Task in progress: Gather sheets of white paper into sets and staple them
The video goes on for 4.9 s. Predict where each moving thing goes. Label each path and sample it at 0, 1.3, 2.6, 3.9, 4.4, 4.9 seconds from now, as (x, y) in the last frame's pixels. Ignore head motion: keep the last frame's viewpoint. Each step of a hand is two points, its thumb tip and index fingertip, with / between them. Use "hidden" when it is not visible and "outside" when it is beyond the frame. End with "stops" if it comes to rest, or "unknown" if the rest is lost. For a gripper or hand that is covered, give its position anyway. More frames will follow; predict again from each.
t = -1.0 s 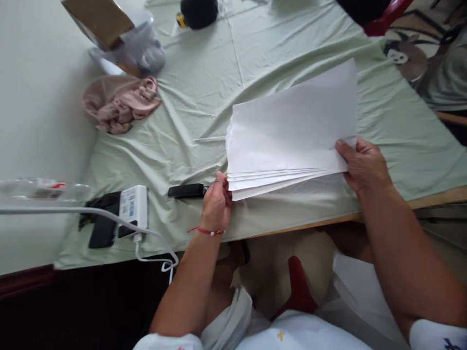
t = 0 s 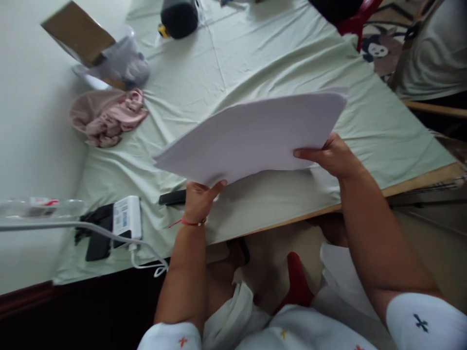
stack of white paper sheets: (255, 138) (263, 154) (246, 147) (251, 129) (252, 135) (247, 138)
right hand: (294, 155)/(301, 141) (291, 159)/(295, 148) (290, 151)/(296, 154) (257, 161)/(268, 161) (261, 158)/(270, 159) (248, 163)/(256, 164)

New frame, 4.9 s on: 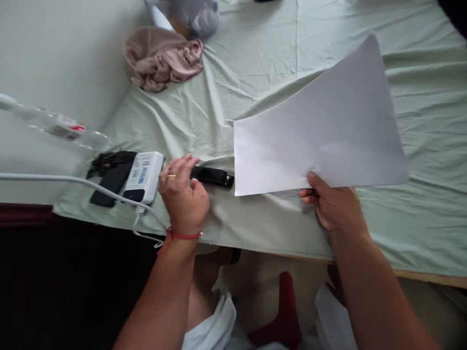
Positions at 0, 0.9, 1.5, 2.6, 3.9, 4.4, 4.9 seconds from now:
stack of white paper sheets: (317, 138) (309, 140) (309, 136) (306, 159) (335, 172) (339, 167) (347, 163)
left hand: (196, 181)/(202, 160) (223, 174)/(230, 163) (227, 177)/(231, 162) (262, 185)/(260, 186) (273, 189)/(254, 194) (271, 188)/(252, 198) (269, 186)/(249, 200)
right hand: (305, 169)/(310, 173) (299, 169)/(304, 172) (300, 170)/(304, 173) (338, 183)/(343, 177) (391, 175)/(392, 190) (397, 171)/(394, 183) unknown

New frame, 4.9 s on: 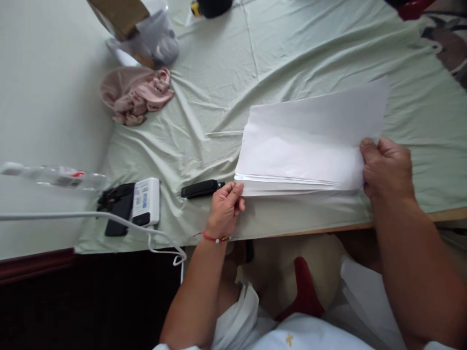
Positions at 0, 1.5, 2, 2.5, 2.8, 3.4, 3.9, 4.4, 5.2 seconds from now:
stack of white paper sheets: (308, 146) (299, 152) (299, 152) (295, 145) (295, 131) (297, 131) (287, 138) (297, 143) (305, 134)
left hand: (249, 181)/(239, 197) (243, 173)/(235, 171) (251, 179)/(243, 172) (251, 171)/(246, 168) (248, 172)/(245, 166) (256, 175)/(250, 169) (253, 180)/(247, 174) (248, 173)/(244, 178) (239, 174)/(234, 187)

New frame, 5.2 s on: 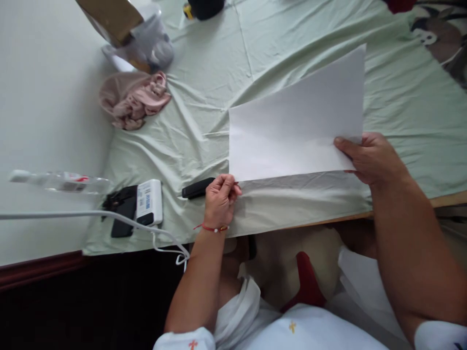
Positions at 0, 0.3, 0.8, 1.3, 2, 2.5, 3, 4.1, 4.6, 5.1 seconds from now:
stack of white paper sheets: (298, 129) (287, 134) (287, 132) (271, 151) (271, 146) (266, 147) (296, 135) (299, 140) (287, 120) (295, 138)
left hand: (236, 171)/(233, 184) (226, 177)/(223, 191) (210, 179)/(216, 191) (187, 182)/(192, 176) (206, 180)/(215, 176) (210, 179)/(212, 175) (213, 182)/(219, 176) (244, 173)/(242, 184) (235, 161)/(231, 162) (250, 169)/(240, 164)
right hand: (330, 141)/(334, 146) (327, 139)/(339, 147) (321, 140)/(332, 147) (299, 145)/(307, 154) (299, 146)/(306, 152) (298, 148)/(300, 153) (334, 144)/(341, 144) (340, 143)/(343, 140) (342, 143)/(344, 138) (331, 151)/(337, 142)

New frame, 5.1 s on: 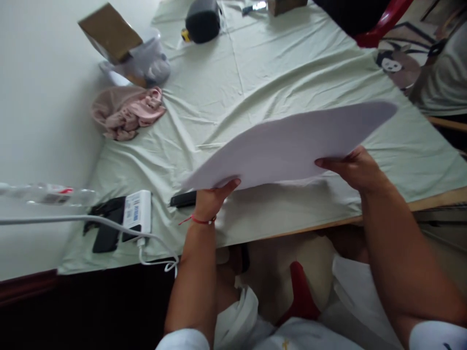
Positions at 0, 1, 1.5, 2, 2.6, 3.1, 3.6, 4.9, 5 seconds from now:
stack of white paper sheets: (281, 151) (273, 149) (279, 164) (283, 154) (265, 144) (282, 163) (276, 157) (270, 141) (274, 135)
left hand: (240, 179)/(231, 174) (243, 182)/(240, 178) (238, 190)/(231, 187) unknown
right hand: (313, 163)/(318, 155) (317, 156)/(322, 166) (313, 164)/(317, 155) (310, 162)/(318, 162) (308, 156)/(311, 159) (307, 168)/(315, 161) (307, 166)/(314, 159) (310, 157)/(315, 157) (312, 153)/(318, 150)

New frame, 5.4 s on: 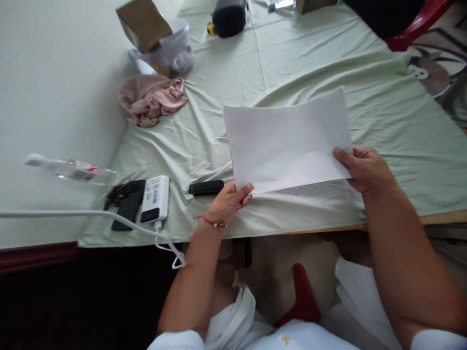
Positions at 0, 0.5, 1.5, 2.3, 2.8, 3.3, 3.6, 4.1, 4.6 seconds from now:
stack of white paper sheets: (289, 144) (293, 144) hidden (276, 150) (275, 149) (279, 148) (302, 142) (296, 152) (299, 144)
left hand: (260, 184)/(248, 194) (249, 183)/(241, 191) (189, 181)/(196, 179) (214, 180)/(218, 176) (219, 183)/(221, 177) (211, 179)/(208, 175) (220, 179)/(220, 171) (248, 176)/(240, 186) (247, 175)/(246, 186)

